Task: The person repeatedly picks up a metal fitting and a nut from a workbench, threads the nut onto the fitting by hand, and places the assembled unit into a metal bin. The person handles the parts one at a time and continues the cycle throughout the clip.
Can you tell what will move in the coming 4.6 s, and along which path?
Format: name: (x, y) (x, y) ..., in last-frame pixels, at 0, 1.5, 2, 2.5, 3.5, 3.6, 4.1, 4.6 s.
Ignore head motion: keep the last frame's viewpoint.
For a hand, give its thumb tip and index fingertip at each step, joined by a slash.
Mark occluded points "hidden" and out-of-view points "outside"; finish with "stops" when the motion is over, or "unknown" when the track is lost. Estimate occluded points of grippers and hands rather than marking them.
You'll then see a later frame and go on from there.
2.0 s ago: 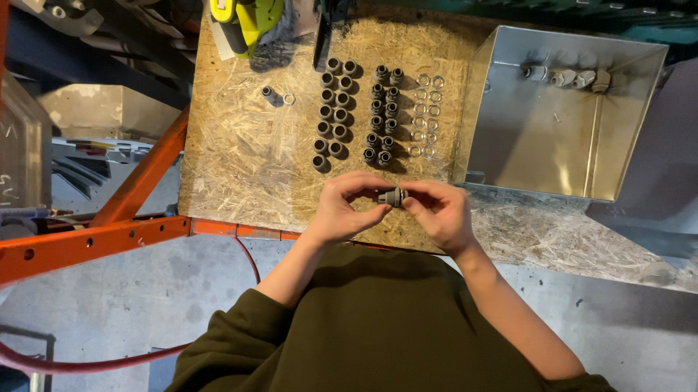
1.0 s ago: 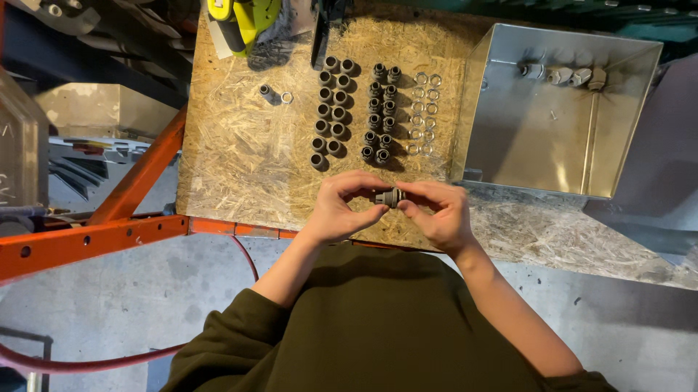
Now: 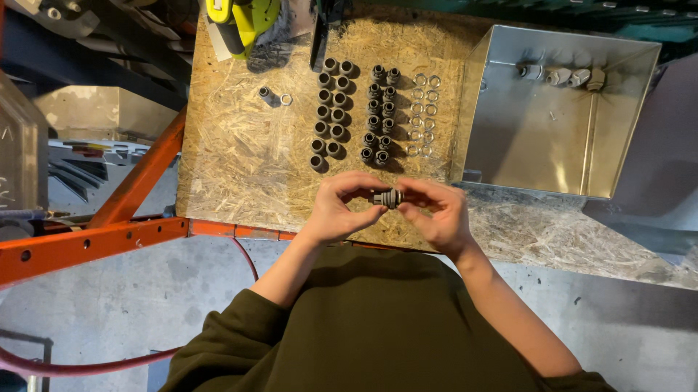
left hand: (386, 208)/(385, 187) (385, 207)/(385, 186) (386, 208)/(385, 187) (386, 209)/(386, 188) (385, 206)/(384, 186) (386, 208)/(384, 186) (386, 206)/(385, 184) (379, 196)/(378, 179)
right hand: (395, 207)/(397, 189) (393, 207)/(396, 189) (394, 208)/(396, 198) (398, 205)/(401, 192) (396, 207)/(396, 198) (398, 208)/(397, 206) (400, 198)/(398, 183) (398, 206)/(399, 197)

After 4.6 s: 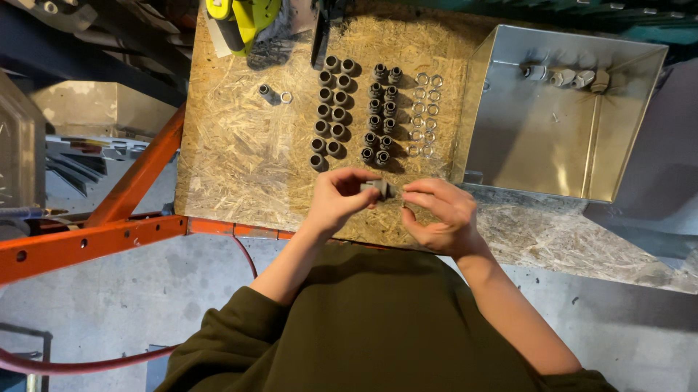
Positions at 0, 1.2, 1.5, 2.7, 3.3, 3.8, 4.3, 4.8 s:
grey metal fitting: (375, 189) (364, 171) stops
thin silver nut: (405, 204) (412, 172) (407, 167) stops
grey hexagonal metal fitting: hidden hidden hidden hidden (477, 83) (466, 140) (397, 192) (388, 204)
left hand: (380, 196)/(379, 179) (354, 193)/(351, 164) (347, 199)/(347, 179) (365, 173)/(372, 159) (363, 177)/(370, 161) (397, 173)/(402, 152) (402, 202)/(399, 177) (393, 217)/(385, 189)
right hand: (399, 206)/(400, 197) (407, 174)/(409, 167) (405, 172)/(407, 163) (484, 101)/(488, 82) (488, 77)/(486, 81) (470, 144)/(479, 133) (400, 198)/(407, 183) (393, 208)/(396, 192)

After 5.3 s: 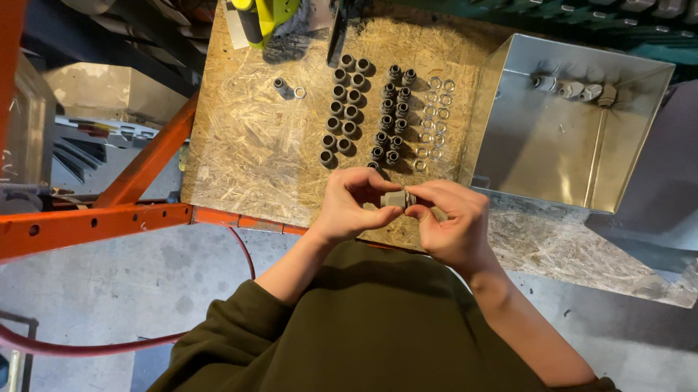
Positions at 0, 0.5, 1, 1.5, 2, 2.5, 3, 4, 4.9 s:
grey hexagonal metal fitting: (394, 199) (404, 201) (399, 203) (408, 185) (415, 174) (410, 185) (405, 194) (410, 169) (400, 177)
thin silver nut: (406, 199) (415, 200) (413, 204) (415, 181) (419, 167) hidden hidden (415, 159) (413, 178)
left hand: (401, 214)/(395, 190) (411, 209)/(403, 189) (409, 216)/(399, 195) (408, 203)/(396, 178) (402, 173)/(406, 164) (404, 193)/(396, 180) (401, 204)/(393, 197) (416, 194)/(402, 160) (401, 185)/(398, 165)
right hand: (402, 203)/(406, 191) (413, 198)/(412, 189) (404, 207)/(412, 198) (406, 197)/(409, 174) (426, 177)/(417, 166) (410, 191)/(400, 191) (415, 203)/(405, 199) (416, 173)/(415, 156) (409, 184)/(412, 170)

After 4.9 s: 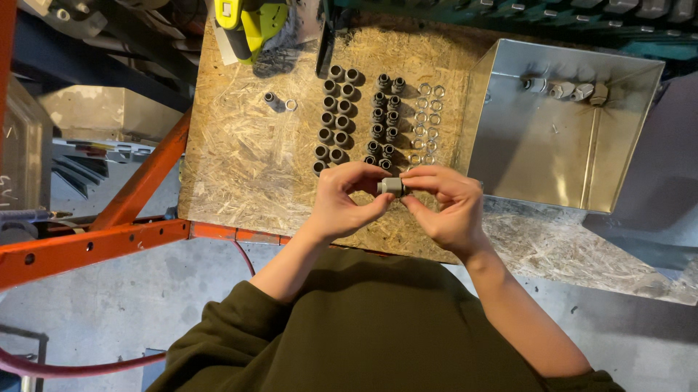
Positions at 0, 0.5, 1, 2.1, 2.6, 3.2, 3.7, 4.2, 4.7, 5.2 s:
right hand: (401, 194)/(403, 180) (395, 201)/(403, 177) (398, 197)/(404, 180) (401, 202)/(407, 182) (400, 200)/(403, 180) (402, 206)/(408, 183) (400, 205)/(407, 177) (400, 201)/(408, 184) (403, 199)/(405, 197) (401, 199)/(407, 181)

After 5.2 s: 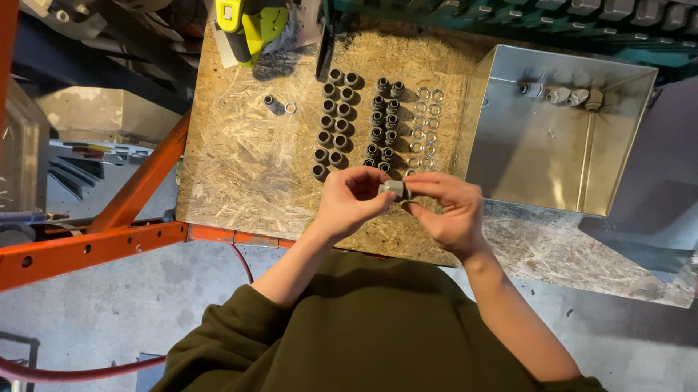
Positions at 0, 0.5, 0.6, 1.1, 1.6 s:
grey hexagonal metal fitting: (393, 191) (325, 157) (286, 144) (273, 123) (276, 129)
thin silver nut: (407, 192) (400, 186) (389, 187) (326, 156) (296, 129)
left hand: (395, 197)/(390, 185) (331, 165)/(324, 145) (297, 148)/(287, 134) (282, 129)/(270, 122) (272, 166)/(254, 148)
right hand: (401, 203)/(407, 185) (392, 193)/(401, 177) (383, 192)/(388, 177) (326, 164)/(325, 148) (295, 136)/(296, 125)

